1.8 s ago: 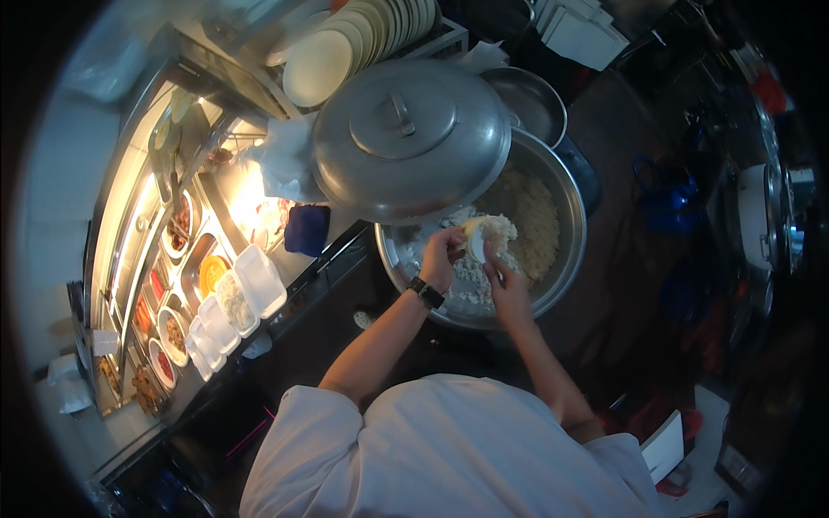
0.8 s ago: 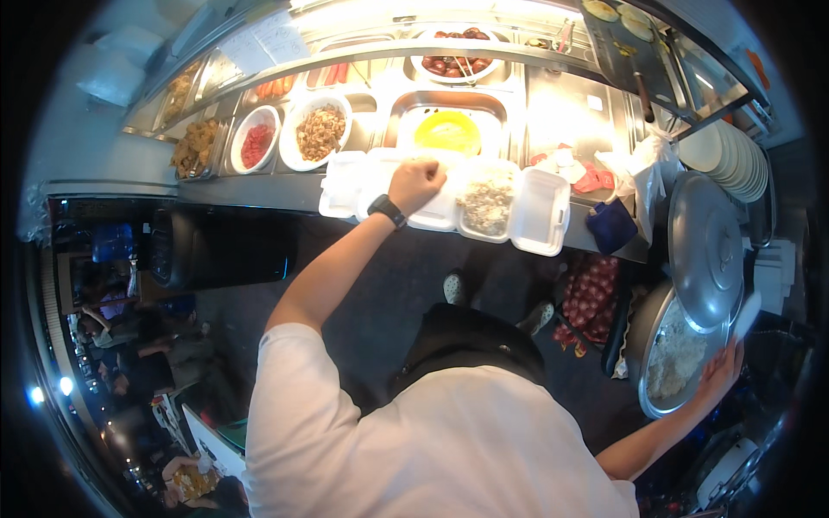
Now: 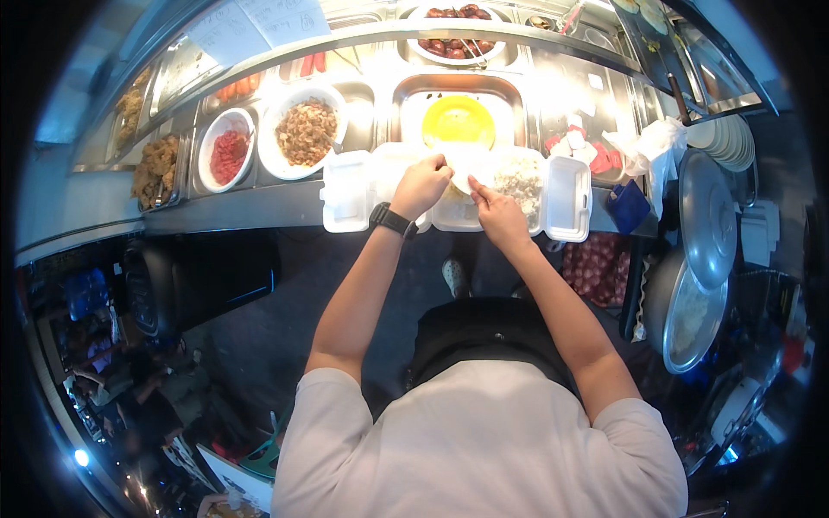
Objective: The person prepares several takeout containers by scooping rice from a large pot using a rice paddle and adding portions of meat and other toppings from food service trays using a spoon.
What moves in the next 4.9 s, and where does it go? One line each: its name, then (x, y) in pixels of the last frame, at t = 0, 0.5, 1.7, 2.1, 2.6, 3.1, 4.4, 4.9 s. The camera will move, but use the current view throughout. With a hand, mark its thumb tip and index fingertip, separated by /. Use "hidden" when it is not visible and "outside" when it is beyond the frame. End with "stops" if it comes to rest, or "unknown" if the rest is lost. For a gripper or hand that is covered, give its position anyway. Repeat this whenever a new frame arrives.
white rice paddle: (464, 179) (461, 188) (665, 292) (670, 308) (674, 321) (682, 312) (684, 308) (733, 245)
pale yellow plastic cup with handle: (440, 175) (426, 183) (574, 223) (685, 290) (645, 328) (674, 316) (688, 315) (400, 174)
left hand: (447, 169)/(445, 174) (437, 201)/(431, 206) (546, 214)/(553, 225) (675, 303)/(674, 301) (649, 325)/(641, 325) (674, 303)/(673, 309) (670, 293)/(670, 302) (409, 180)/(408, 182)
right hand: (477, 195)/(471, 182) (471, 210)/(466, 193) (663, 323)/(667, 300) (674, 305)/(681, 292) (676, 334)/(673, 333) (674, 337)/(685, 319) (683, 316)/(679, 320) (719, 268)/(720, 265)

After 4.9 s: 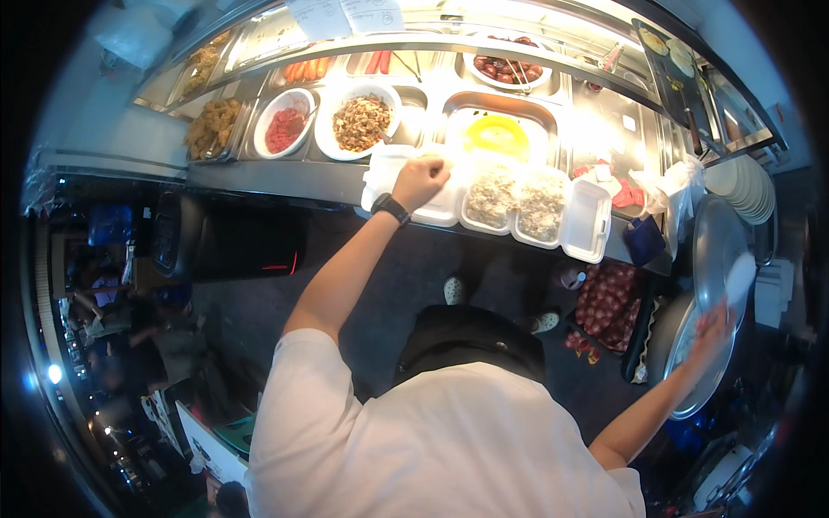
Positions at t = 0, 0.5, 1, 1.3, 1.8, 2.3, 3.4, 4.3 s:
white rice paddle: (740, 281) (493, 169) (439, 176) (438, 187) (604, 294) (690, 368) (665, 375) (694, 356)
pale yellow plastic cup with handle: (437, 170) (443, 178) (420, 166) (410, 171) (419, 167) (590, 216) (646, 367) (691, 347)
left hand: (443, 177)/(442, 179) (442, 212)/(446, 207) (422, 158)/(420, 165) (418, 179)/(415, 185) (420, 185)/(419, 185) (566, 223)/(570, 233) (655, 360)/(647, 361) (684, 339)/(684, 344)
right hand: (725, 302)/(726, 302) (499, 193)/(510, 178) (449, 190)/(450, 181) (446, 202)/(446, 194) (468, 210)/(463, 164) (682, 378)/(691, 370) (666, 389)/(663, 389) (684, 372)/(694, 360)

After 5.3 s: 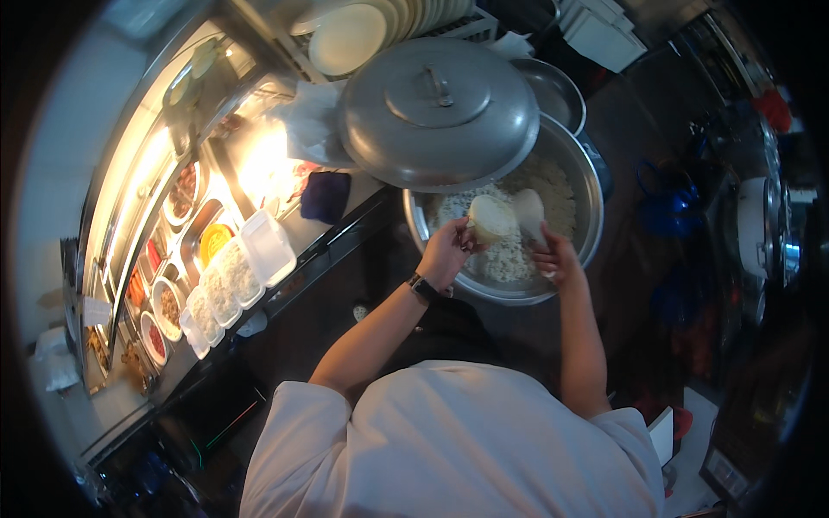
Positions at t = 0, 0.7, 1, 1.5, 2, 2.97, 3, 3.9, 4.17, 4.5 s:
white rice paddle: (530, 215) (298, 235) (196, 251) (202, 311) (194, 317) (203, 331) (202, 330) (524, 227) (537, 187) (513, 229)
pale yellow plastic cup with handle: (490, 218) (190, 338) (191, 320) (199, 321) (178, 326) (179, 346) (178, 348) (185, 295) (438, 251) (450, 217)
left hand: (462, 218)/(466, 227) (185, 339)/(188, 338) (208, 333)/(206, 331) (214, 335)/(213, 331) (182, 328)/(187, 331) (185, 348)/(190, 351) (183, 349)/(188, 352) (177, 310)/(188, 313) (420, 283)/(419, 281) (465, 245)/(461, 242)
right hand: (540, 224)/(532, 239) (341, 240)/(349, 227) (202, 277)/(211, 261) (201, 322)/(208, 310) (196, 327)/(197, 318) (204, 338)/(204, 332) (204, 337)/(204, 331) (519, 252)/(527, 230) (544, 198)/(548, 186) (533, 244)/(531, 237)

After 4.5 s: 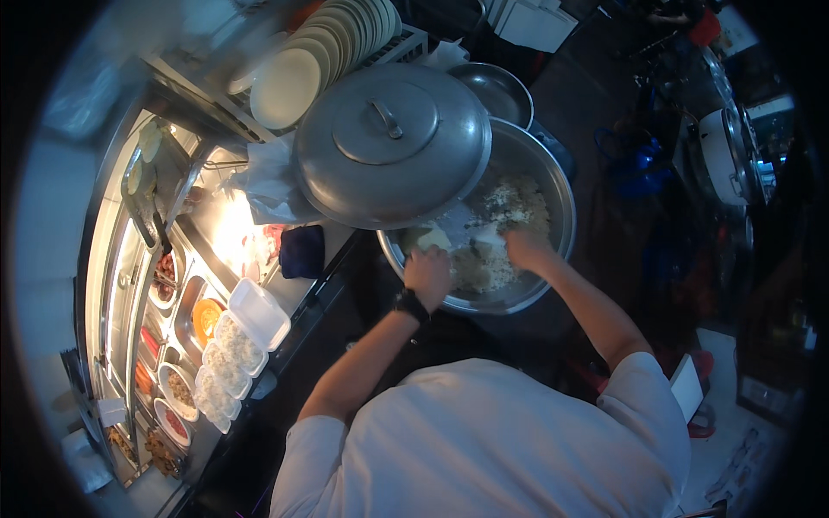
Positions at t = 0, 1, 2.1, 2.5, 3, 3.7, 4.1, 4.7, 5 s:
white rice paddle: (490, 236) (509, 219) (520, 224) stops
pale yellow plastic cup with handle: (426, 242) (470, 225) (467, 251) (462, 256) (462, 256) (462, 256) (443, 236) (536, 193) (508, 217)
small clear plastic bag: hidden hidden hidden hidden (228, 304) (384, 314) (394, 314) (470, 243) (482, 227)
left hand: (447, 266)/(443, 263) (449, 225)/(450, 235) (443, 269)/(444, 261) (186, 319)/(197, 301) (199, 258)/(198, 226) (314, 341)/(312, 309) (397, 307)/(390, 254) (457, 233)/(466, 186) (471, 233)/(484, 183)
right hand: (512, 246)/(509, 240) (517, 249)/(518, 221) (157, 55)/outside unknown

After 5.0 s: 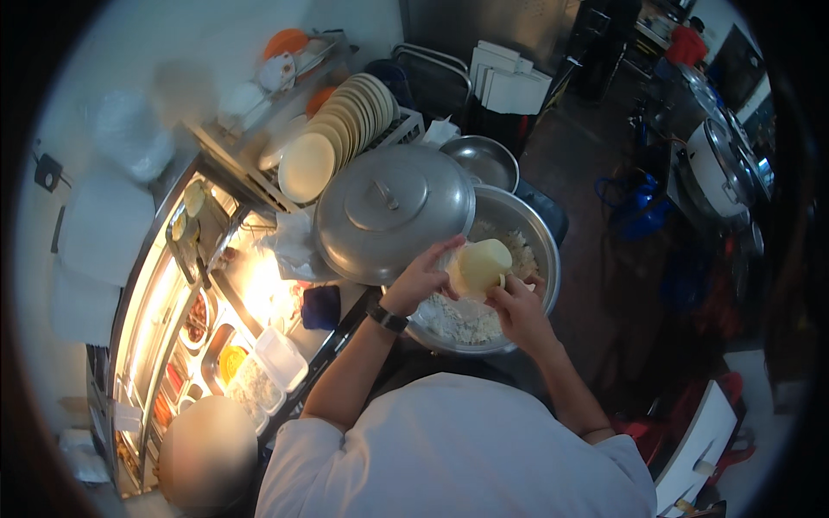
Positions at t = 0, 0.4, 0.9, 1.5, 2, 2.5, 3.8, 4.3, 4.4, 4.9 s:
pale yellow plastic cup with handle: (483, 264) (499, 303) (479, 302) (454, 301) (454, 301) (454, 301) (454, 301) (475, 328) (472, 329) (481, 262)
small clear plastic bag: (456, 272) (466, 310) (353, 371) (257, 361) (247, 347) (221, 298) (252, 297) stops
small clear plastic bag: hidden hidden hidden hidden hidden hidden (171, 326) (396, 394) (392, 394) (400, 363)
left hand: (451, 279)/(461, 238) (444, 316)/(456, 283) (376, 357)/(330, 319) (248, 381)/(247, 375) (258, 379)/(257, 362) (218, 311)/(220, 293) (196, 351)/(179, 336) (391, 398)/(394, 388) (389, 395)/(397, 390) (398, 361)/(402, 353)
right hand: (490, 303)/(493, 295) (495, 306)/(496, 281) (340, 373)/(324, 376) (270, 372)/(269, 366) (249, 355)/(243, 344) (123, 105)/(137, 64) (481, 279)/(477, 268) (492, 326)/(489, 323) (495, 321)/(490, 319) (490, 248)/(497, 252)

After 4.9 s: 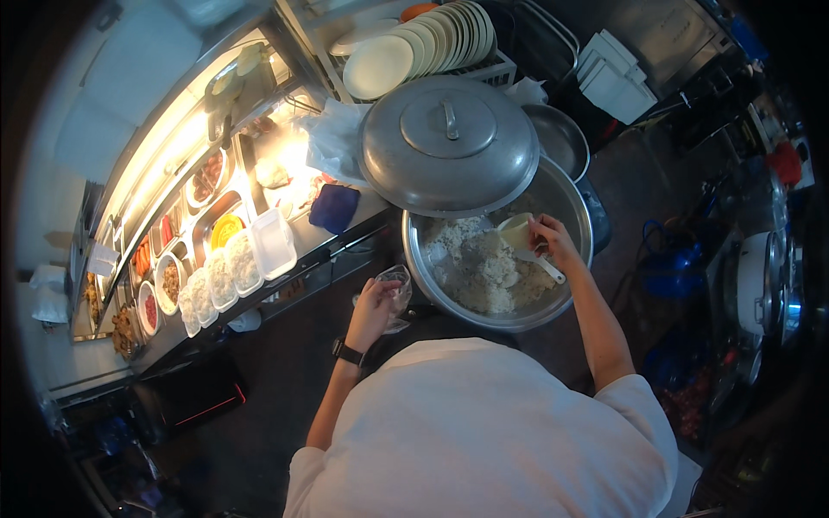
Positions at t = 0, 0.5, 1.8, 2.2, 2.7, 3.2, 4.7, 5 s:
pale yellow plastic cup with handle: (517, 233) (501, 233) (510, 232) (505, 228) (494, 231) (508, 287) (492, 287) (511, 238)
small clear plastic bag: (390, 295) (391, 292) (356, 297) (348, 305) (347, 306) (315, 304) (385, 289) (412, 287)
left hand: (389, 292)/(397, 286) (407, 289)/(398, 285) (358, 299)/(356, 294) (333, 317)/(337, 292) (328, 329)/(315, 297) (299, 316)/(282, 290) (382, 308)/(391, 282) (390, 307)/(396, 280)
right hand: (531, 224)/(535, 231) (503, 239)/(505, 230) (519, 228)/(516, 222) (518, 223)/(516, 218) (499, 233)/(499, 229) (521, 279)/(529, 281) (515, 268)/(520, 274) (506, 258)/(510, 257)

